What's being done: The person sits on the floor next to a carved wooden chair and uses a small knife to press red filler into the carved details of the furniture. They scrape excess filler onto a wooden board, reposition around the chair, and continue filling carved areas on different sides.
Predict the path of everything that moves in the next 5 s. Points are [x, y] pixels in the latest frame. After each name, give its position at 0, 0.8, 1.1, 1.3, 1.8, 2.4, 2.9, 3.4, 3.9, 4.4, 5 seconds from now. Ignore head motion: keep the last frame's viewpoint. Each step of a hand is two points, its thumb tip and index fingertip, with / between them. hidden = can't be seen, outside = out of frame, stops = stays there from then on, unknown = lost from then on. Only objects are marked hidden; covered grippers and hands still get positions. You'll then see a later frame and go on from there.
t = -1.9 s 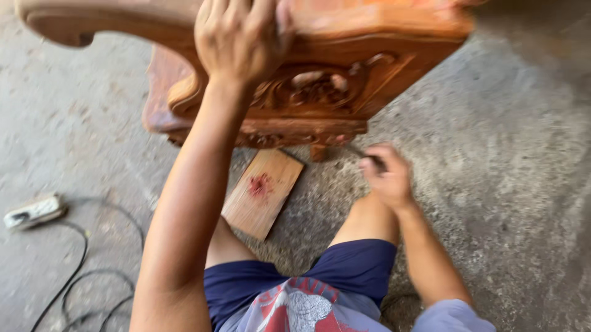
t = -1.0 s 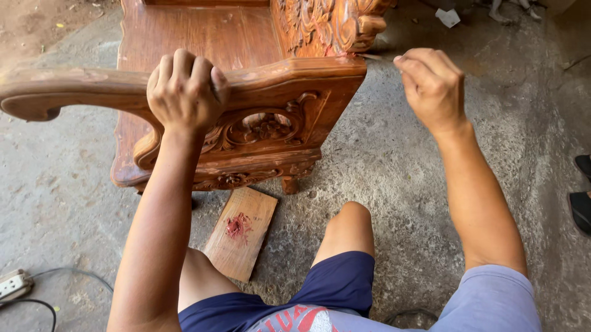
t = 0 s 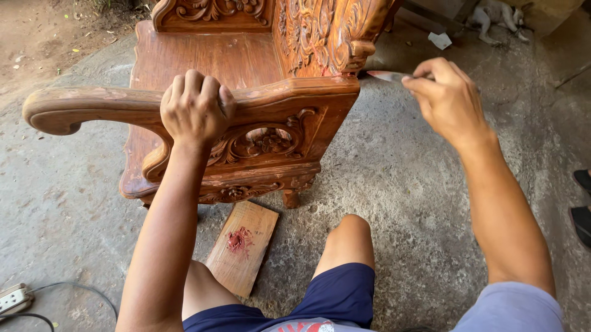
small metal knife: [404, 78] [391, 85] [388, 86] [387, 89] [379, 91] [388, 83] [400, 84] [404, 84] [398, 85] [398, 81] [392, 83]
right hand: [409, 90]/[403, 86] [396, 93]/[385, 88] [394, 93]/[382, 88] [390, 98]/[380, 89] [379, 100]/[375, 91] [395, 93]/[385, 86] [406, 91]/[394, 84] [407, 92]/[396, 86] [398, 95]/[386, 85] [407, 86]/[392, 84] [396, 91]/[385, 86]

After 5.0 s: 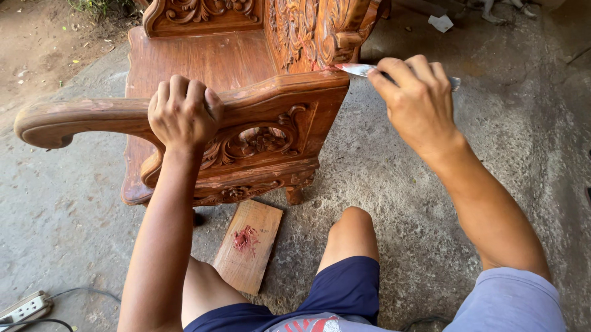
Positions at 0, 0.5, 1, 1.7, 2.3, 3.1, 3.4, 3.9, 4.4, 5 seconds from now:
small metal knife: [380, 73] [372, 78] [379, 68] [364, 69] [361, 68] [387, 106] [373, 131] [389, 113] outside outside
left hand: [209, 89]/[199, 97] [207, 88]/[199, 96] [208, 87]/[200, 96] [207, 87]/[200, 96] [210, 87]/[202, 96] [203, 88]/[197, 93] [192, 89]/[186, 86] [248, 66]/[241, 62] [254, 71]/[246, 61] [260, 72]/[250, 60]
right hand: [386, 81]/[374, 76] [374, 88]/[364, 77] [395, 74]/[383, 67] [386, 68]/[369, 66] [376, 65]/[365, 64] [388, 117]/[390, 105] [374, 138]/[376, 127] [386, 112]/[388, 103] outside outside

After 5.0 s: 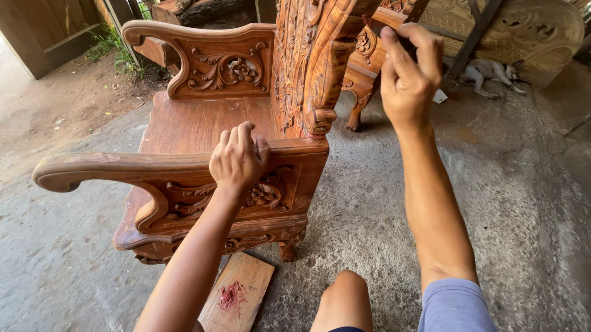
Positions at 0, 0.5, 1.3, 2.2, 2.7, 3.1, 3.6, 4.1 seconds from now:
small metal knife: [392, 35] [391, 34] [383, 32] [389, 37] [395, 23] [363, 133] [339, 216] [260, 267]
right hand: [397, 48]/[386, 29] [396, 49]/[383, 29] [381, 43]/[369, 31] [392, 46]/[376, 28] [395, 43]/[377, 31] [401, 51]/[390, 38] [335, 218]/[342, 214] [261, 278]/[266, 274]

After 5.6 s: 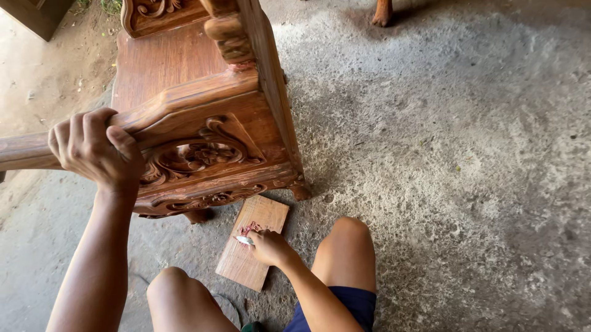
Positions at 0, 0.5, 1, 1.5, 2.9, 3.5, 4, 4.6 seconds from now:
small metal knife: [247, 241] [240, 245] [247, 237] [279, 238] [258, 241] [267, 235] [288, 222] [273, 236]
left hand: [110, 126]/[115, 125] [105, 129]/[110, 130] [124, 130]/[116, 119] [238, 252]/[222, 261] [227, 251]/[238, 252] [234, 250]/[242, 250] [242, 247]/[251, 249] [236, 235]/[242, 239]
right hand: [251, 247]/[253, 241] [246, 251]/[247, 243] [252, 240]/[246, 233] [281, 241]/[277, 232] [253, 240]/[251, 232] [269, 239]/[267, 233] [284, 232]/[290, 221] [276, 247]/[273, 239]

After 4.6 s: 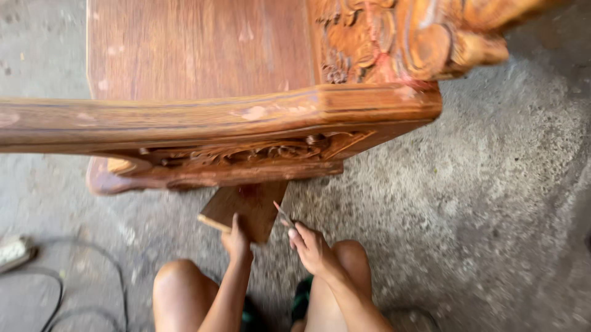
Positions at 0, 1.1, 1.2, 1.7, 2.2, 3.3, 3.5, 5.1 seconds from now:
small metal knife: [287, 219] outside outside hidden hidden hidden hidden hidden
wooden board with red filler: [246, 205] outside outside outside hidden hidden hidden outside
left hand: [235, 209]/[237, 213] outside outside outside unknown
right hand: [292, 231]/[285, 221] outside outside outside outside outside outside outside

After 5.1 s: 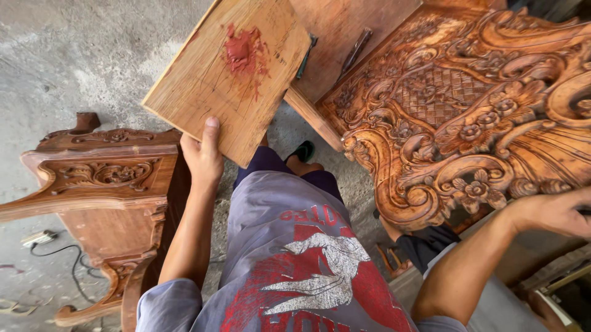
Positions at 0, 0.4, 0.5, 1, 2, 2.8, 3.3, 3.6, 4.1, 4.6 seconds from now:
small metal knife: hidden hidden hidden hidden [505, 196] [442, 194] [387, 192] [351, 188] [335, 188] [296, 219]
wooden board with red filler: [231, 74] [240, 73] [235, 81] [255, 64] [292, 140] [348, 208] [243, 190] [239, 210] [261, 265] [262, 301]
left hand: [211, 120]/[212, 112] [216, 116]/[216, 112] [214, 121]/[212, 118] [234, 109]/[232, 101] [253, 220]/[241, 184] [296, 250]/[300, 220] [248, 217]/[247, 204] [238, 226]/[237, 214] [267, 278]/[266, 268] [272, 322]/[268, 309]

